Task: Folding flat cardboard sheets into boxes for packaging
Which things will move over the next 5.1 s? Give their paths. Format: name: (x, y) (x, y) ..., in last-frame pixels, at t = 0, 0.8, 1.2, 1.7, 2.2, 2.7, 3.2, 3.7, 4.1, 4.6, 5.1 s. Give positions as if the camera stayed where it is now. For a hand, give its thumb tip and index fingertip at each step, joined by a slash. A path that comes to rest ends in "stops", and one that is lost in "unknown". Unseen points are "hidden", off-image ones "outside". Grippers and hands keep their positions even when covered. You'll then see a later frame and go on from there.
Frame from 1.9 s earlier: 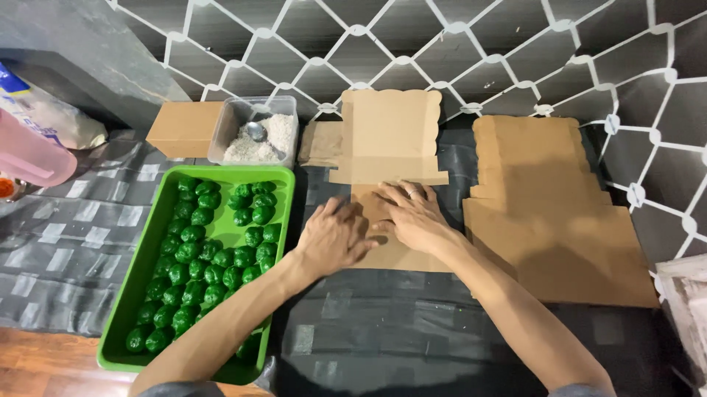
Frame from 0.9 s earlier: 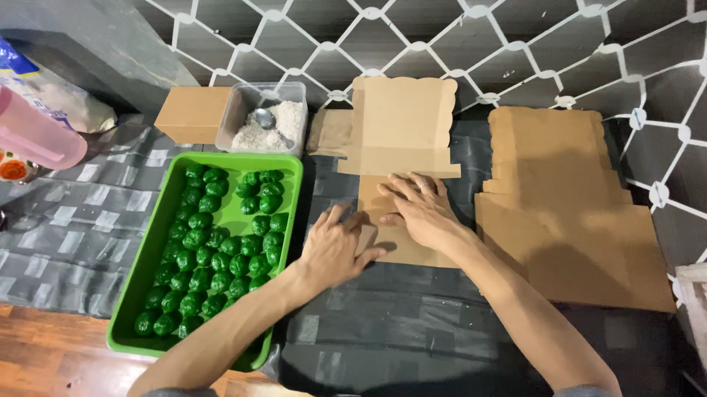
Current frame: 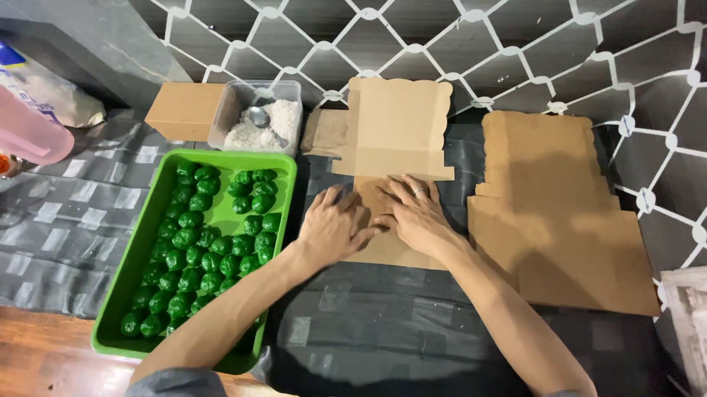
left hand: (378, 231)/(358, 206) (377, 229)/(358, 202) (385, 240)/(361, 216) (386, 213)/(364, 199) (388, 247)/(359, 218) (384, 231)/(366, 216) (378, 215)/(360, 204) (375, 253)/(351, 229) (380, 216)/(357, 195) (391, 251)/(361, 219) (388, 256)/(367, 226)

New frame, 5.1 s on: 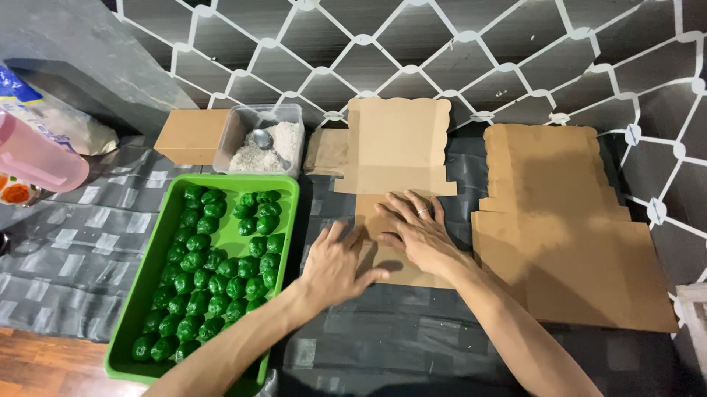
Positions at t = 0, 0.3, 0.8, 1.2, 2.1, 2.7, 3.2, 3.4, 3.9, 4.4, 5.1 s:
left hand: (389, 275)/(367, 244) (390, 248)/(363, 214) (389, 264)/(361, 232) (391, 232)/(365, 202) (387, 243)/(361, 212) (393, 238)/(365, 204) (386, 261)/(362, 230) (385, 222)/(367, 213) (386, 263)/(364, 233) (388, 272)/(365, 238) (385, 258)/(362, 224)
right hand: (379, 237)/(378, 209) (390, 239)/(379, 210) (384, 235)/(382, 211) (393, 241)/(381, 211) (387, 234)/(380, 209) stops

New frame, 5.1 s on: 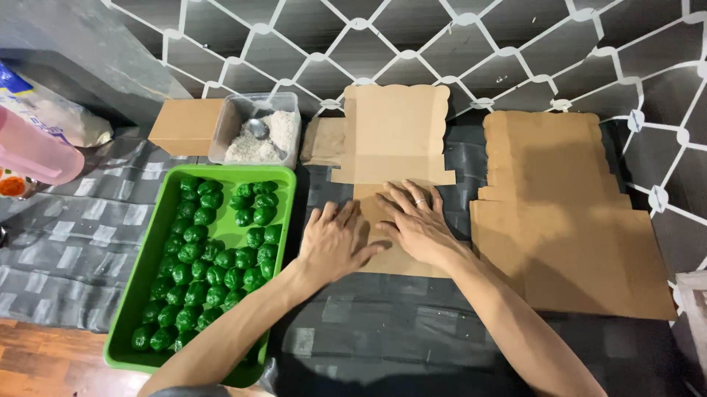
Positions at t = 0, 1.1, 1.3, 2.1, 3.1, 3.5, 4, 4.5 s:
left hand: (381, 248)/(358, 215) (384, 256)/(361, 223) (387, 228)/(361, 199) (388, 231)/(360, 194) (387, 263)/(355, 227) (386, 236)/(358, 200) (386, 271)/(356, 231) (384, 242)/(363, 211)

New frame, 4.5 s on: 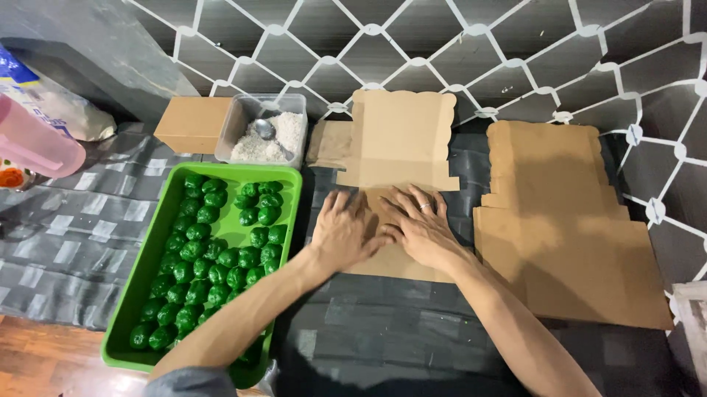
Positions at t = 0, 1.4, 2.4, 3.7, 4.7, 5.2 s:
left hand: (389, 244)/(368, 213) (397, 233)/(364, 203) (398, 252)/(366, 215) (394, 241)/(367, 194) (397, 285)/(364, 226) (400, 244)/(370, 194)

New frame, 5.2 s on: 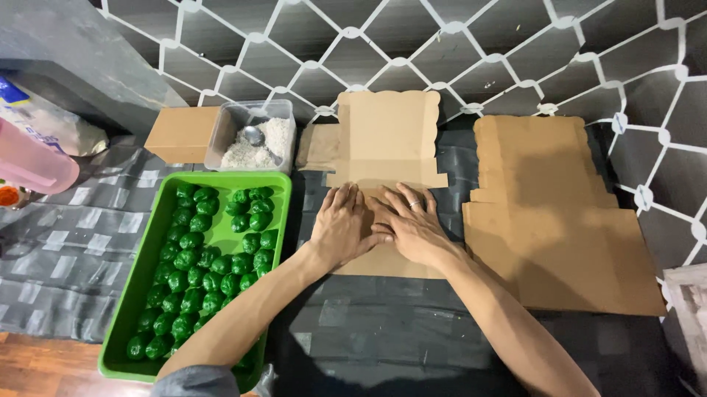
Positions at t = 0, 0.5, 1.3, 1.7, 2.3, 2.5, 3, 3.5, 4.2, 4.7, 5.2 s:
left hand: (391, 243)/(360, 195) (392, 266)/(360, 216) (385, 265)/(357, 215) (390, 261)/(356, 209) (391, 239)/(360, 197) (390, 263)/(358, 213) (388, 249)/(357, 198) (385, 299)/(352, 238) (387, 290)/(355, 232) (364, 230)/(352, 202) (339, 143)/(334, 139)
right hand: (386, 233)/(371, 200) (372, 227)/(371, 203) (372, 227)/(372, 203) (374, 228)/(370, 203) (384, 234)/(373, 205) (374, 226)/(371, 204) (374, 230)/(372, 206) (373, 227)/(370, 204) (373, 228)/(370, 205) (374, 228)/(373, 210) (371, 226)/(375, 219)

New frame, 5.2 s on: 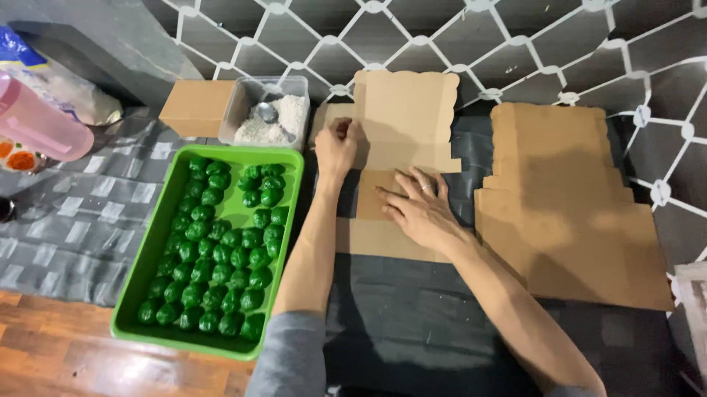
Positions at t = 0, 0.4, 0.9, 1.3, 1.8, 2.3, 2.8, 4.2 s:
right hand: (384, 207)/(387, 201) (376, 203)/(376, 195) (363, 217)/(372, 216) (361, 201)/(371, 206) (361, 191)/(372, 197) (363, 198)/(372, 200) (360, 211)/(367, 205) (363, 194)/(372, 197)

